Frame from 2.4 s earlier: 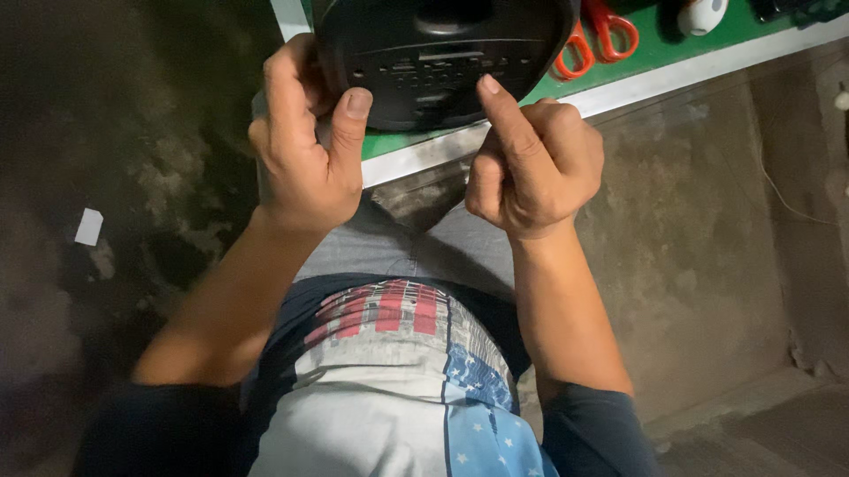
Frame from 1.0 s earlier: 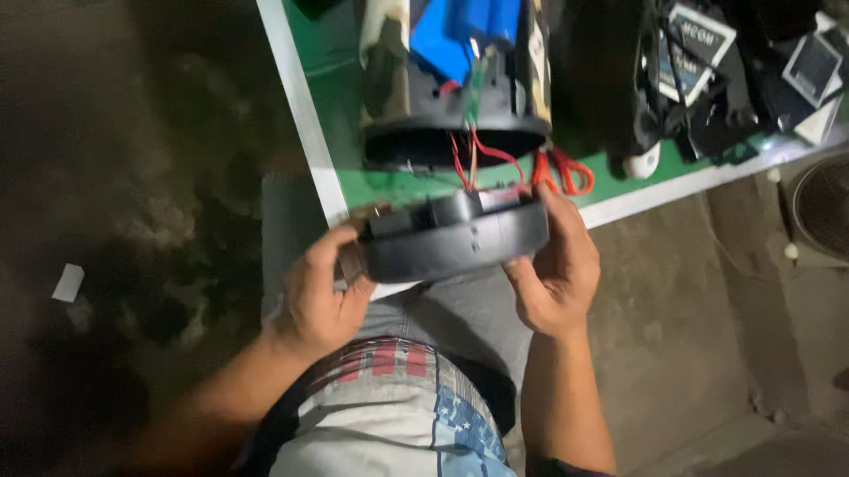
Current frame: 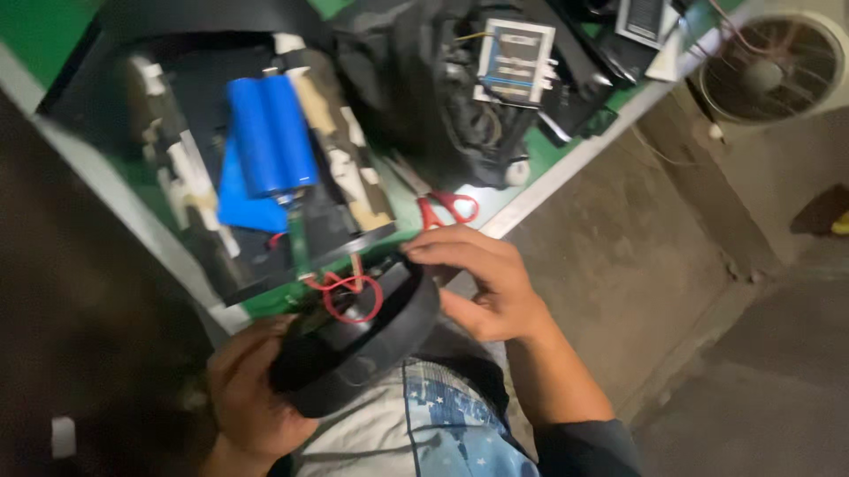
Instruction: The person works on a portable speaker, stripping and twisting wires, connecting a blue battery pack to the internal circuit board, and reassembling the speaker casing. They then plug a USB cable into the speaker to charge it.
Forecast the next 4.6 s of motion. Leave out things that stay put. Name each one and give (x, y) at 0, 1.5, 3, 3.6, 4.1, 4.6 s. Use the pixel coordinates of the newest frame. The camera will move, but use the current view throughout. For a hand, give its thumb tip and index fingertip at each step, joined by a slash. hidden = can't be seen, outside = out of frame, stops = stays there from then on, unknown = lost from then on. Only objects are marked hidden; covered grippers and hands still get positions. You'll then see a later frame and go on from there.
camouflage speaker body with blue battery pack: (252, 152) (252, 152) (252, 152) (252, 152) (252, 152) (292, 166)
round black speaker end cap: (356, 342) (296, 305) (340, 323) (372, 310) (364, 315) (381, 316)
left hand: (318, 370)/(274, 337) (261, 326)/(229, 296) (307, 345)/(245, 322) (321, 353)/(253, 331) (132, 314)/(91, 240) (121, 86)/(131, 37)
right hand: (441, 292)/(423, 253) (474, 277)/(489, 210) (470, 262)/(473, 220) (452, 323)/(450, 235) (412, 365)/(474, 238) (394, 339)/(494, 252)

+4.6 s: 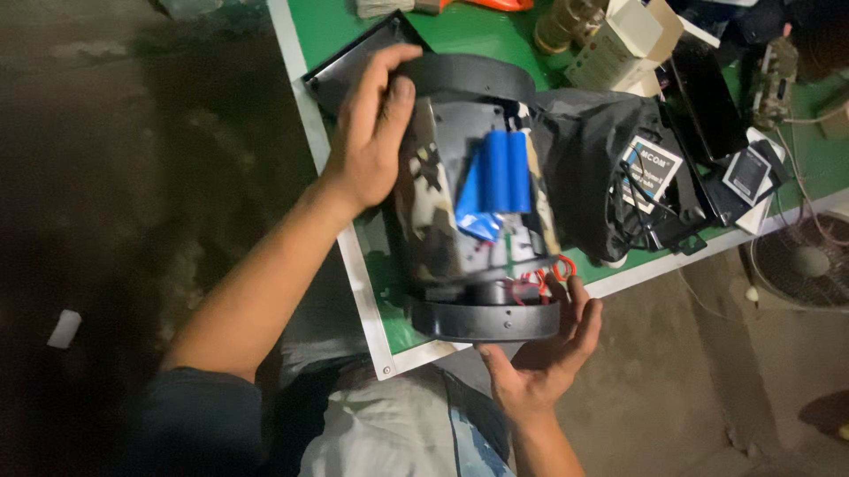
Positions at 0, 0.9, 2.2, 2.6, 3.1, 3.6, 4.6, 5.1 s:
camouflage speaker body with blue battery pack: (475, 179) (454, 261) (461, 206) stops
round black speaker end cap: (486, 318) (535, 375) (503, 341) (498, 335) (525, 357) (527, 357) (526, 354) (510, 354)
left hand: (405, 84)/(417, 55) (364, 303)/(335, 231) (357, 145)/(357, 99) (474, 393)/(436, 339) (477, 413)/(496, 389) (478, 409)/(486, 385) (476, 385)/(485, 375) (472, 375)/(463, 355)
right hand: (482, 342)/(599, 302) (541, 318)/(564, 264) (533, 333)/(575, 271) (534, 341)/(567, 276) (579, 365)/(587, 288) (559, 345)/(582, 286) (553, 361)/(572, 293) (567, 276)/(587, 223)

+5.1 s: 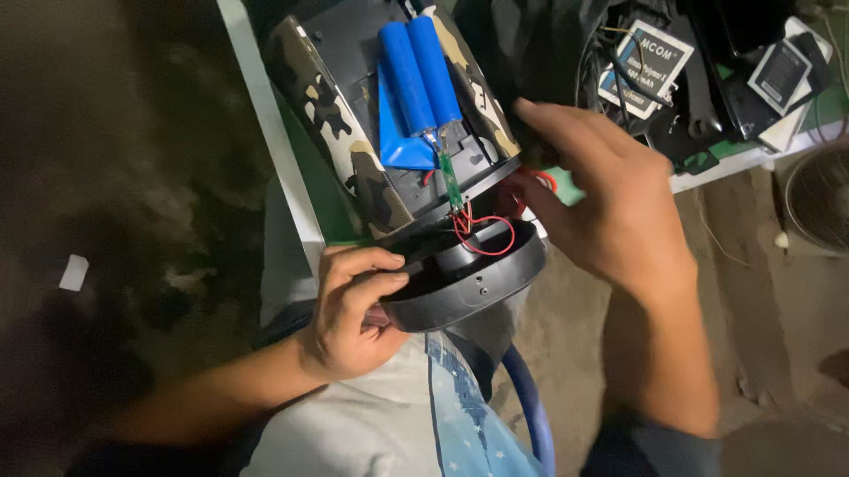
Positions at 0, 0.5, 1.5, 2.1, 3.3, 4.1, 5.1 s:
camouflage speaker body with blue battery pack: (391, 106) (383, 85) outside outside outside outside outside
round black speaker end cap: (462, 281) (444, 286) outside outside outside outside outside
left hand: (423, 304)/(399, 277) (380, 309)/(385, 281) unknown
right hand: (527, 188)/(541, 109) (505, 147)/(484, 32) unknown

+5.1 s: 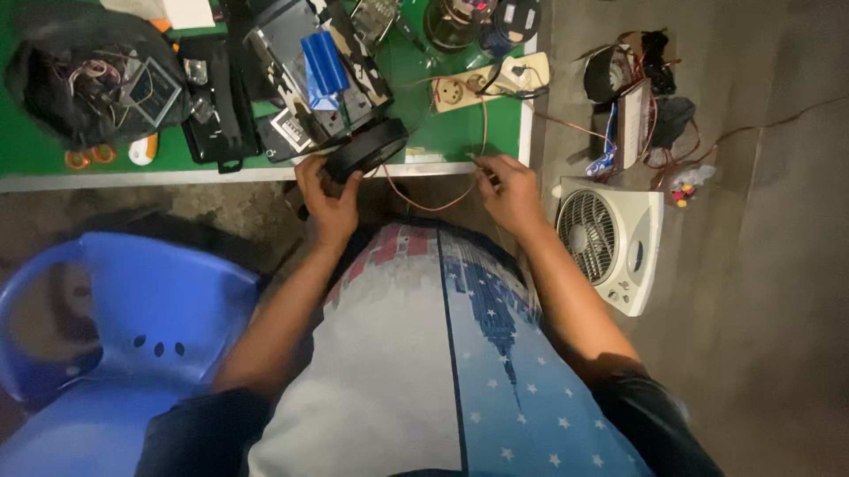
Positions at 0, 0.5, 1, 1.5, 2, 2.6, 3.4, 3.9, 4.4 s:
thin black USB cable: (458, 148) (443, 163) (429, 162) (427, 169) (399, 161) (404, 152) (506, 144) (452, 160) (478, 157)
left hand: (358, 172)/(326, 157) (355, 176)/(322, 155) (359, 182)/(318, 158) (349, 194)/(301, 169) (300, 174)/(283, 162) (342, 164)/(351, 141) (442, 176)/(444, 164) (434, 183)/(441, 172) (392, 197)/(393, 171)
right hand: (479, 173)/(477, 159) (454, 185)/(450, 170) (434, 179)/(433, 157) (416, 183)/(418, 167) (378, 162)/(381, 150) (384, 163)/(400, 142) (475, 173)/(476, 152) (470, 175)/(473, 157) (485, 164)/(489, 156)

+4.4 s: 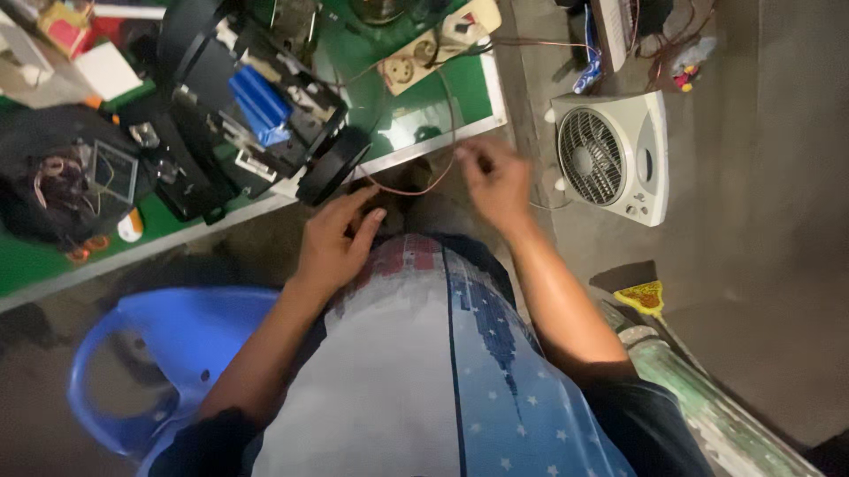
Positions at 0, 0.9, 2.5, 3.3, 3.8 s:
thin black USB cable: (454, 139) (440, 23) (424, 78) (417, 140) (433, 135)
left hand: (379, 216)/(372, 190) (354, 127)/(335, 96) (354, 23)/outside (313, 219)/(283, 207) (334, 217)/(292, 224)
right hand: (461, 151)/(463, 140) outside (433, 89)/(436, 70) (379, 187)/(372, 174) (393, 186)/(388, 175)

